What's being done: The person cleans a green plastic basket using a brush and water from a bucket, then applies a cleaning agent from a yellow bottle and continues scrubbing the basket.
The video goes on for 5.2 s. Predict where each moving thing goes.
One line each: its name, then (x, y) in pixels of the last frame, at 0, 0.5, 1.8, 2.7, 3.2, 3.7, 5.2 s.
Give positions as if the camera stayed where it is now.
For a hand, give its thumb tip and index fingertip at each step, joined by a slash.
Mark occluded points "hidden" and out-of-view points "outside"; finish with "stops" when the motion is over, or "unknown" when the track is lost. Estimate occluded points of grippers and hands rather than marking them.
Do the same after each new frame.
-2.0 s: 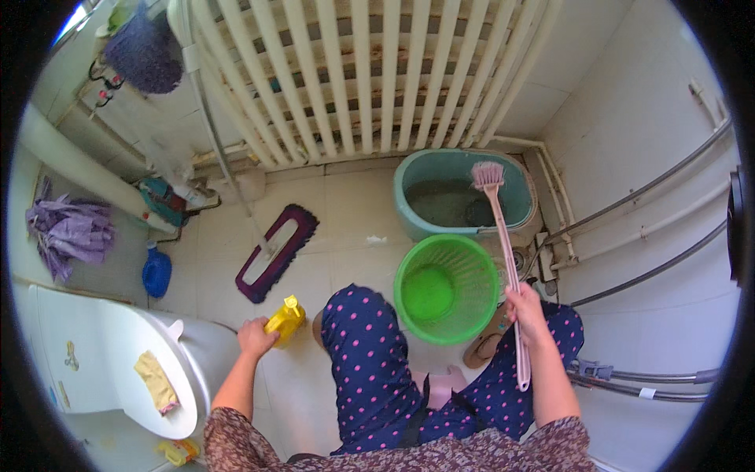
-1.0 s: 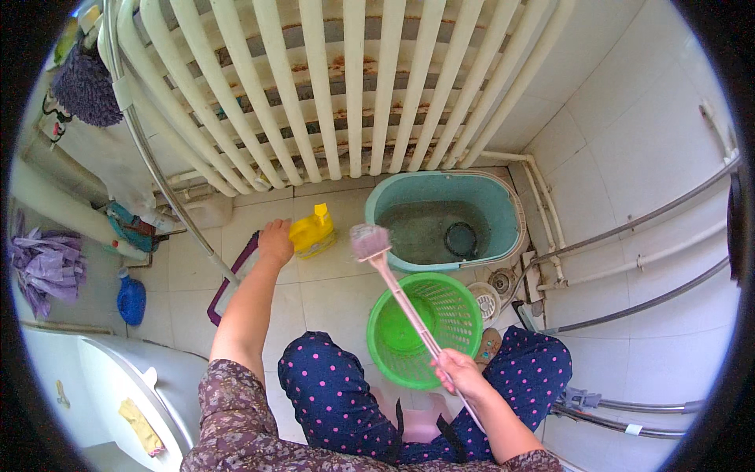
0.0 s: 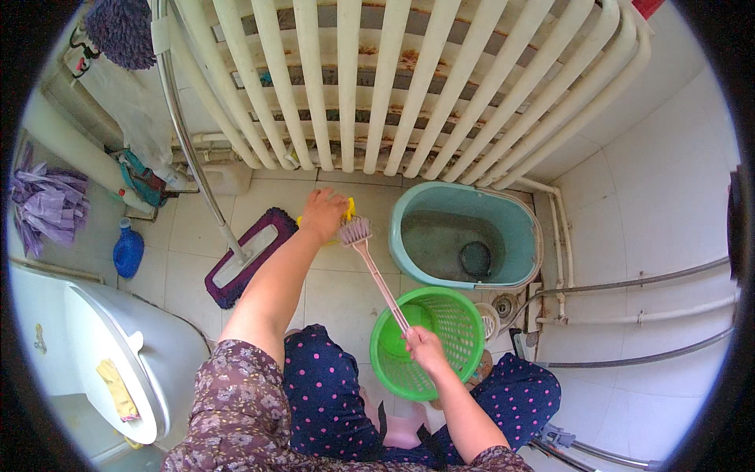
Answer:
pink long-handled scrub brush: (389, 297) (390, 300) (388, 308) (523, 351) (482, 372) (484, 379) (500, 387)
green perforated plastic basket: (427, 342) (427, 342) (427, 342) (423, 332) (430, 338) (439, 342) (448, 354)
left hand: (339, 214)/(346, 204) (331, 214)/(344, 201) (329, 212)/(341, 198) (369, 321)/(363, 317) (384, 313)/(380, 321) (401, 320)/(393, 330) (416, 326)/(405, 337)
right hand: (407, 331)/(403, 338) (409, 334)/(405, 341) (406, 344)/(401, 350) (530, 404)/(528, 395) (496, 402)/(499, 382) (499, 407)/(503, 389) (510, 415)/(518, 395)

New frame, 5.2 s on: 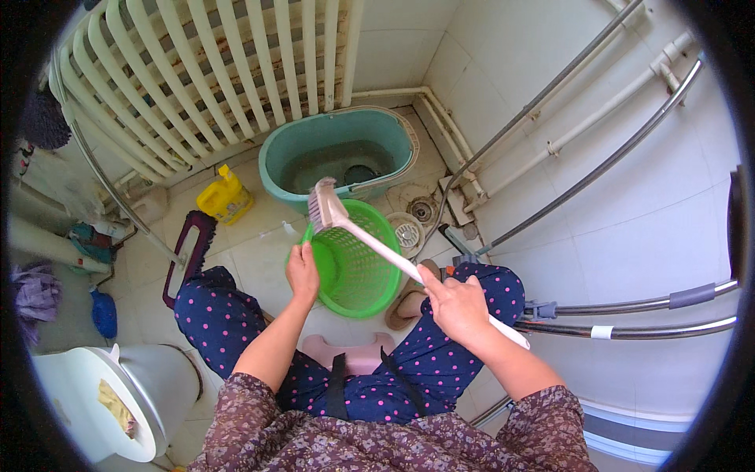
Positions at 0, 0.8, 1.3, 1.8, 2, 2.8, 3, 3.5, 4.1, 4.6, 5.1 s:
pink long-handled scrub brush: (405, 265) (427, 259) (415, 267) (423, 268) (437, 272) (424, 255) (416, 258) (421, 259) (448, 269) (432, 251) (448, 260)
green perforated plastic basket: (352, 258) (339, 264) (352, 272) (343, 247) (345, 242) (343, 258) (346, 262) (346, 263) (340, 256) (338, 264) (341, 262)
left hand: (306, 243)/(306, 258) (287, 259)/(279, 261) (307, 256)/(300, 260) (299, 257)/(297, 264) (301, 257)/(299, 264) (309, 271)/(307, 278) (310, 273)/(307, 280) (310, 278)/(307, 284) (307, 276)/(305, 283) stops
right hand: (435, 292)/(431, 267) (449, 276)/(443, 260) (438, 288)/(431, 269) (437, 288)/(429, 271) (459, 286)/(451, 271) (446, 278)/(440, 259) (441, 281)/(434, 261) (445, 282)/(437, 263) (461, 280)/(453, 266) (449, 270)/(440, 254) (463, 276)/(454, 259)

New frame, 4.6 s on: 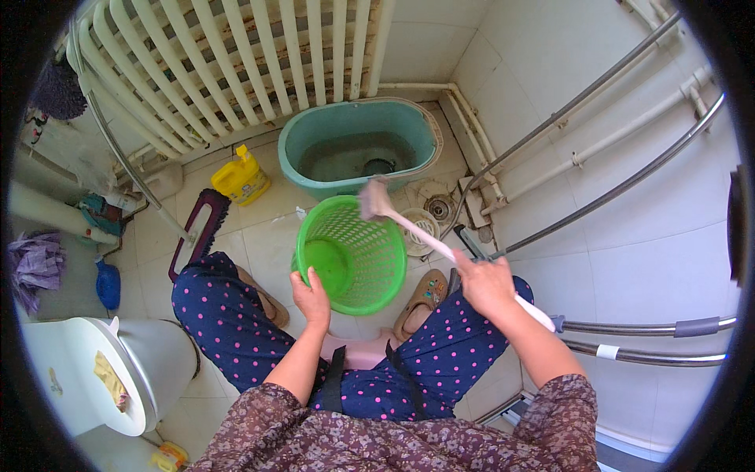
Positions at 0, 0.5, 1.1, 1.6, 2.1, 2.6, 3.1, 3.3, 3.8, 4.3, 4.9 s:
pink long-handled scrub brush: (447, 251) (463, 262) (462, 261) (460, 264) (451, 254) (440, 251) (446, 262) (429, 271) (460, 276) (471, 267) (479, 178)
green perforated plastic basket: (350, 255) (353, 254) (354, 254) (348, 253) (349, 257) (352, 248) (358, 259) (360, 260) (352, 255) (353, 238) (390, 132)
left hand: (313, 268)/(309, 273) (315, 266)/(310, 269) (316, 263)/(312, 269) (310, 270)/(305, 275) (316, 218)/(307, 216) (310, 249)/(304, 243) (317, 267)/(314, 261) (322, 268)/(319, 260) (320, 268)/(316, 263) (310, 253)/(308, 248) (325, 117)/(323, 108)
right hand: (463, 272)/(455, 255) (475, 280)/(469, 261) (472, 279)/(468, 261) (476, 281)/(470, 266) (469, 272)/(464, 256) (454, 275)/(450, 255) (464, 289)/(458, 268) (453, 298)/(447, 277) (469, 293)/(466, 275) (490, 293)/(486, 272) (491, 235)/(500, 207)

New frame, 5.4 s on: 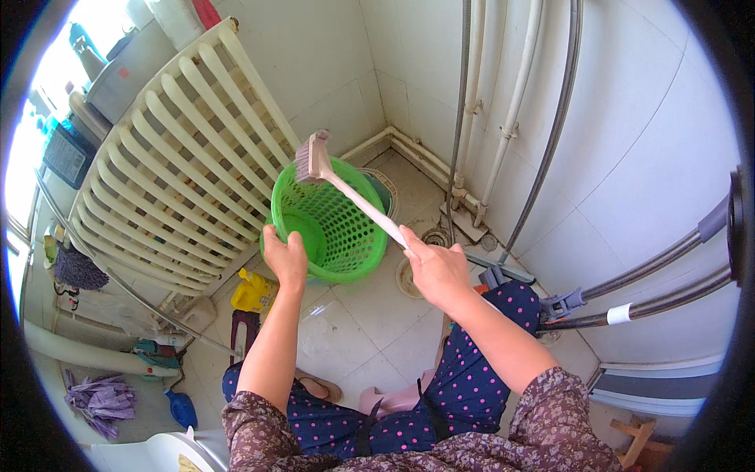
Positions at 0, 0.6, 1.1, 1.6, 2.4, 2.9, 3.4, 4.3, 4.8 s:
pink long-handled scrub brush: (383, 221) (376, 226) (404, 292) (362, 241) (424, 286) (414, 247) (402, 300) (419, 270) (419, 235)
green perforated plastic basket: (327, 221) (328, 219) (316, 222) (325, 224) (310, 219) (302, 216) (299, 211) (288, 219) (290, 217)
left hand: (291, 234)/(283, 231) (296, 232)/(287, 231) (291, 232)/(283, 231) (294, 238)/(288, 236) (283, 238)/(277, 236) (275, 242)/(268, 240) (277, 237)/(283, 245) (292, 251)/(292, 248) (290, 257)/(291, 254)
right hand: (417, 255)/(409, 233) (404, 263)/(401, 240) (424, 326)/(424, 305) (391, 287)/(387, 262) (451, 323)/(449, 300) (438, 284)/(437, 262) (447, 335)/(434, 314) (456, 305)/(438, 278) (454, 268)/(433, 238)

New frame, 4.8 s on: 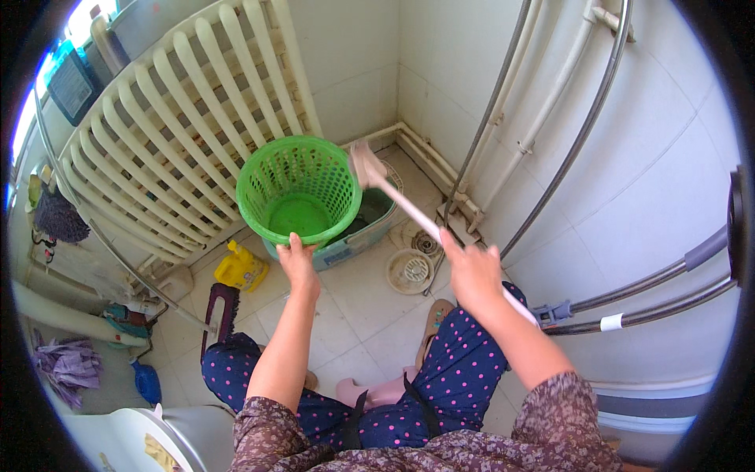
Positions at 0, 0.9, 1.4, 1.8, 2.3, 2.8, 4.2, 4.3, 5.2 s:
pink long-handled scrub brush: (433, 229) (448, 208) (420, 203) (401, 244) (387, 277) (412, 248) (408, 299) (407, 302) (432, 207)
green perforated plastic basket: (298, 192) (320, 202) (326, 207) (324, 214) (318, 215) (320, 214) (312, 213) stops
left hand: (293, 233)/(293, 230) (300, 239)/(301, 243) (301, 213)/(294, 225) (321, 200)/(312, 212) (327, 195)/(318, 206) (331, 191)/(320, 200) (320, 205)/(310, 219) stops
right hand: (462, 265)/(446, 233) (459, 219)/(439, 200) (430, 210)/(411, 195) (423, 267)/(403, 239) (405, 282)/(393, 264) (427, 266)/(413, 246) (416, 296)/(409, 292) (411, 302)/(404, 297) (448, 218)/(435, 204)

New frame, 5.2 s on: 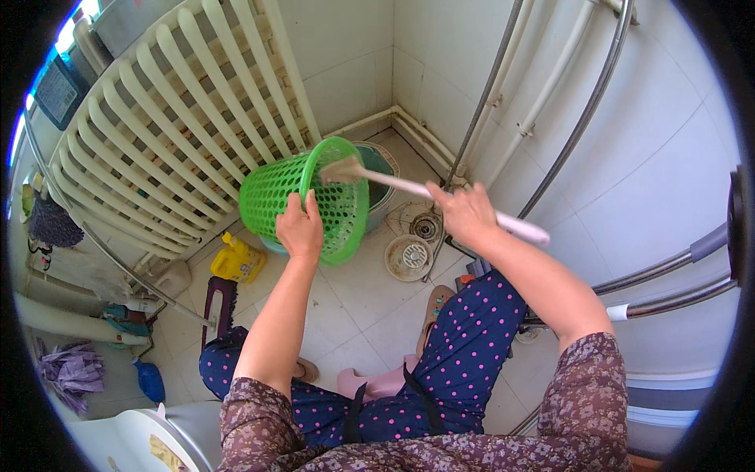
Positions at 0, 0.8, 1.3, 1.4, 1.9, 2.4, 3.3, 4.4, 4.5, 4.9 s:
pink long-handled scrub brush: (429, 192) (412, 216) (390, 233) (381, 259) (403, 201) (353, 271) (371, 259) (366, 216) (376, 224) (352, 216)
left hand: (312, 194)/(303, 209) (302, 208)/(293, 221) (299, 219)/(290, 231) (298, 222)/(290, 233) (291, 248)/(286, 252) (311, 249)/(306, 249) (320, 247)/(314, 246) (268, 216)/(260, 198) (267, 218)/(261, 201) (272, 219)/(268, 202)
right hand: (446, 203)/(432, 189) (421, 224)/(411, 220) (409, 247)/(397, 234) (391, 267)/(384, 256) (410, 209)/(396, 195) (351, 268)/(344, 264) (377, 264)/(371, 260) (379, 226)/(352, 212) (378, 232)/(354, 217) (353, 225)/(337, 203)

